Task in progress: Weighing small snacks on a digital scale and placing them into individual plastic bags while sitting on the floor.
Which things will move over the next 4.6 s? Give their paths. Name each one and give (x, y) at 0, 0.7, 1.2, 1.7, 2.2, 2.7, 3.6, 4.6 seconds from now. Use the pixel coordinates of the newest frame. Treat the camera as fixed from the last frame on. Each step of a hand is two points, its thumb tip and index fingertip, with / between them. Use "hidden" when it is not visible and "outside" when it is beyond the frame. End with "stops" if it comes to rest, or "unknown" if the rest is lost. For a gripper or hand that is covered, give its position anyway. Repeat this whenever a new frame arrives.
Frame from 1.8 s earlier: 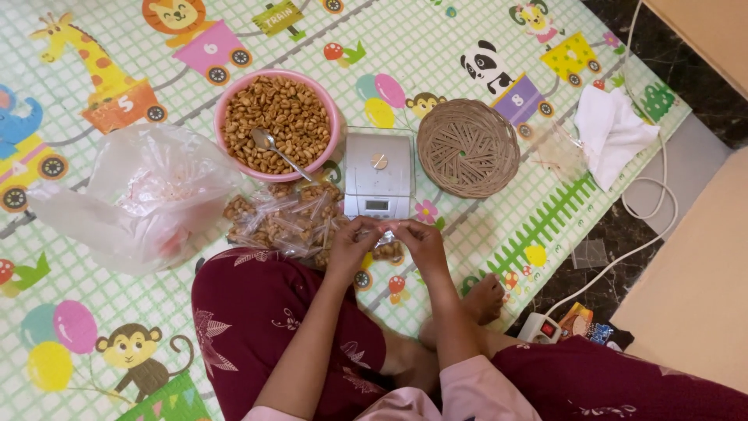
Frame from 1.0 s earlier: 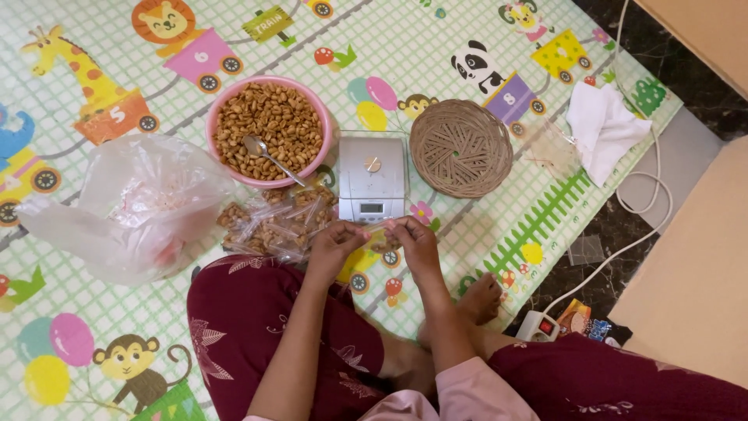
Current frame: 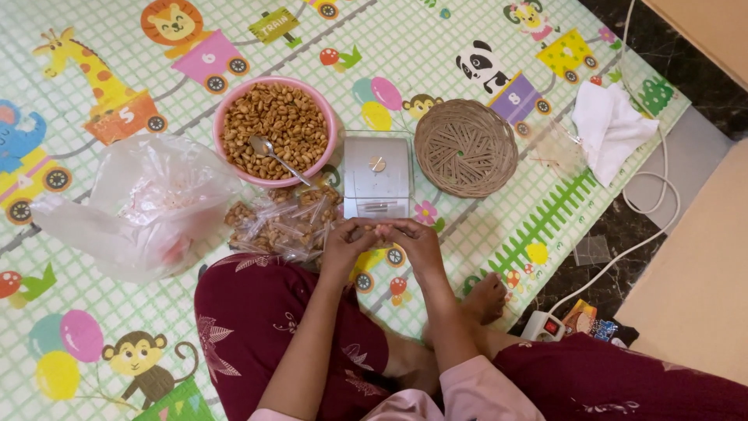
right hand: (381, 229)/(384, 220) (381, 246)/(392, 225) (388, 238)/(392, 229) (383, 233)/(389, 232) (388, 233)/(393, 219) (388, 235)/(393, 221) (389, 234)/(397, 222) (383, 241)/(393, 228)

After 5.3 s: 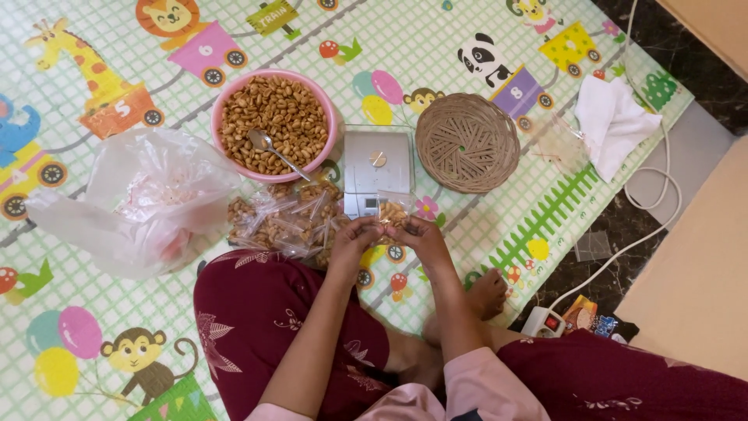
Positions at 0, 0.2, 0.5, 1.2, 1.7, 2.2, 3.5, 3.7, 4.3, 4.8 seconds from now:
small clear snack bag: (394, 212) (386, 216) (389, 221) (387, 227) (391, 231) (386, 234) (455, 183) (458, 155) (448, 141) (448, 141)
left hand: (380, 231)/(376, 220) (383, 234)/(378, 219) (382, 228)/(380, 223) (384, 226)/(375, 221) (386, 228)/(379, 226) (384, 224)/(379, 228) (382, 223)/(380, 217) (381, 225)/(379, 220) (356, 209)/(361, 201) (318, 206)/(316, 198)
right hand: (387, 230)/(393, 225) (387, 227)/(391, 223) (392, 224)/(395, 221) (392, 218)/(394, 220) (397, 216)/(397, 217) (388, 222)/(391, 215) (468, 181)/(467, 179) (473, 154)/(474, 150) (391, 190)/(392, 180) (362, 217)/(361, 216)

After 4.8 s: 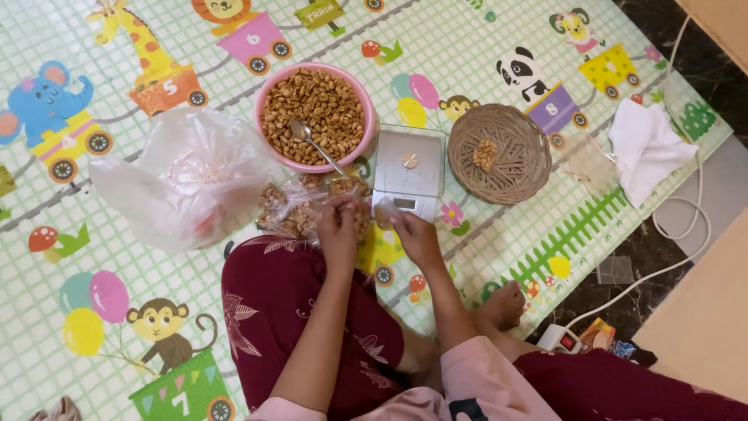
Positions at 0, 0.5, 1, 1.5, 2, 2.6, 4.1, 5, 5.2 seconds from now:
small clear snack bag: (385, 212) (404, 221) (405, 227) (408, 226) (409, 226) (376, 189) (265, 151) (314, 148) (321, 145)
metal spoon: (314, 144) (314, 144) (314, 144) (314, 144) (314, 144) (314, 144) (332, 146) (361, 131) (345, 137)
left hand: (354, 205)/(353, 197) (410, 240)/(394, 209) (422, 247)/(400, 203) (422, 247)/(403, 208) (425, 246)/(408, 208) (390, 199)/(370, 173) (269, 146)/(251, 144) (333, 154)/(305, 131) (337, 155)/(308, 129)
right hand: (393, 221)/(391, 219) (420, 217)/(415, 209) (414, 228)/(417, 217) (420, 228)/(418, 211) (417, 225)/(426, 219) (425, 203)/(420, 200) (346, 145)/(344, 143) (397, 127)/(382, 129) (372, 134)/(361, 139)

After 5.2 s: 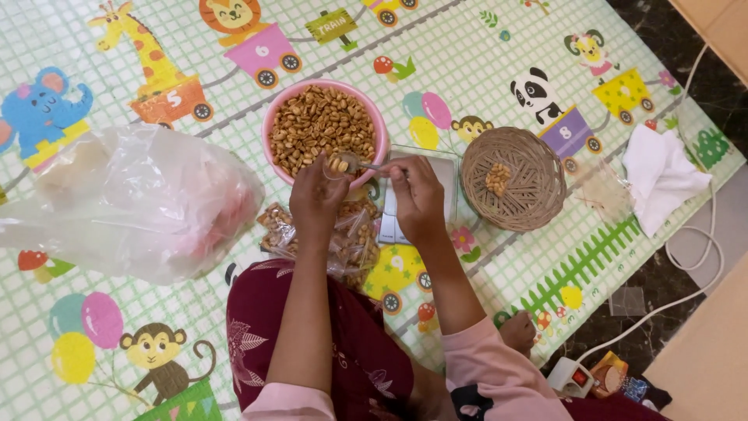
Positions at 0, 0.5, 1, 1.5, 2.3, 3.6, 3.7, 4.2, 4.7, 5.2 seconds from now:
small clear snack bag: (338, 171) (313, 171) (318, 170) (332, 175) (333, 178) (425, 184) stops
left hand: (354, 180)/(326, 154) (335, 171)/(304, 153) (337, 173)/(307, 154) (352, 180)/(322, 158) (354, 180)/(328, 158) (364, 185)/(360, 175) (363, 185)/(359, 175) (360, 185)/(358, 178) (335, 186)/(339, 200) (326, 184)/(336, 200)
right hand: (397, 168)/(383, 171) (375, 173)/(374, 176) (392, 172)/(381, 172) (400, 169)/(386, 170) (353, 212)/(367, 175) (436, 206)/(431, 184) (453, 212)/(444, 191) (465, 254)/(463, 250) (375, 212)/(396, 193) (362, 165)/(357, 159)

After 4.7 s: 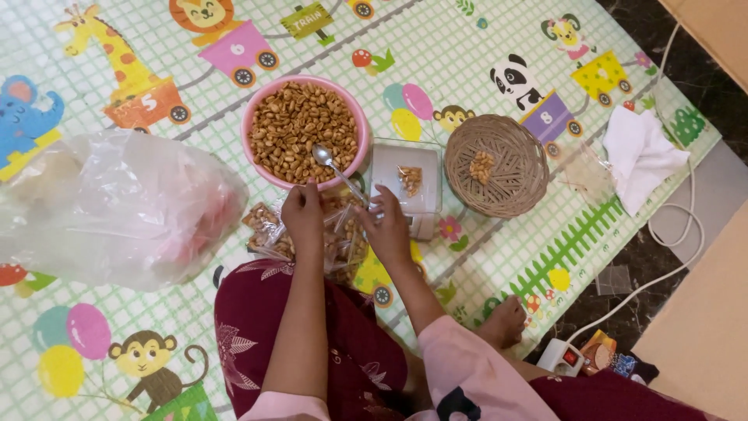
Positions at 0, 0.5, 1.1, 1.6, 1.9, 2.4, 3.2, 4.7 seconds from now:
metal spoon: (337, 171) (334, 156) (347, 160) (354, 165) (365, 161) (456, 191) (470, 204) (454, 214)
left hand: (316, 184)/(321, 198) (307, 183)/(317, 198) (316, 182)/(324, 194) (321, 187)/(329, 196) (332, 192)/(338, 199) (393, 209)/(420, 225) (397, 204)/(433, 213) (402, 199)/(427, 197)
right hand: (358, 208)/(379, 188) (342, 161)/(337, 156) (369, 163)/(361, 158) (375, 165)/(366, 162) (392, 165)/(381, 162) (498, 204)/(485, 199) (512, 218)/(500, 215) (494, 221)/(482, 221)

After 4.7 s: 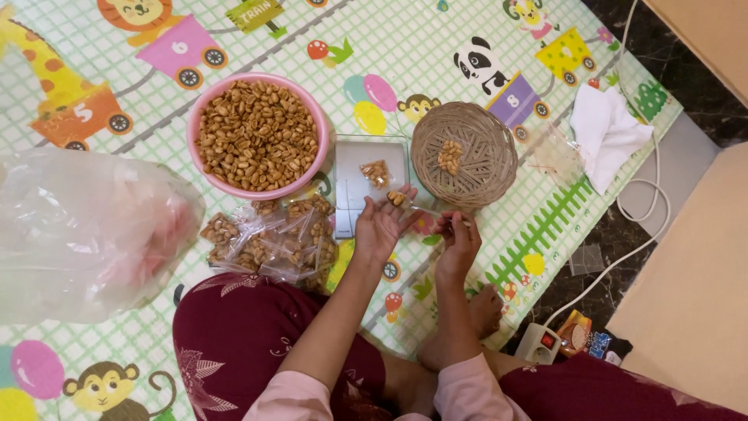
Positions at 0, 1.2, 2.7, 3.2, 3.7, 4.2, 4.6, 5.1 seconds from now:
metal spoon: (418, 208) (420, 206) (408, 209) (428, 207) (452, 205) (440, 206) (323, 182) (297, 167)
left hand: (365, 195)/(390, 192) (364, 199)/(376, 211) (363, 196)/(389, 199) (351, 190)/(379, 198) (372, 258)/(381, 271) (371, 258)/(382, 266) (379, 253)/(386, 259) (362, 242)/(373, 249)
right hand: (459, 213)/(447, 213) (464, 214)/(451, 214) (429, 211)/(420, 214) (468, 204)/(455, 210) (501, 203)/(484, 207) (491, 205)/(468, 209) (339, 183)/(332, 178) (311, 165)/(306, 165)

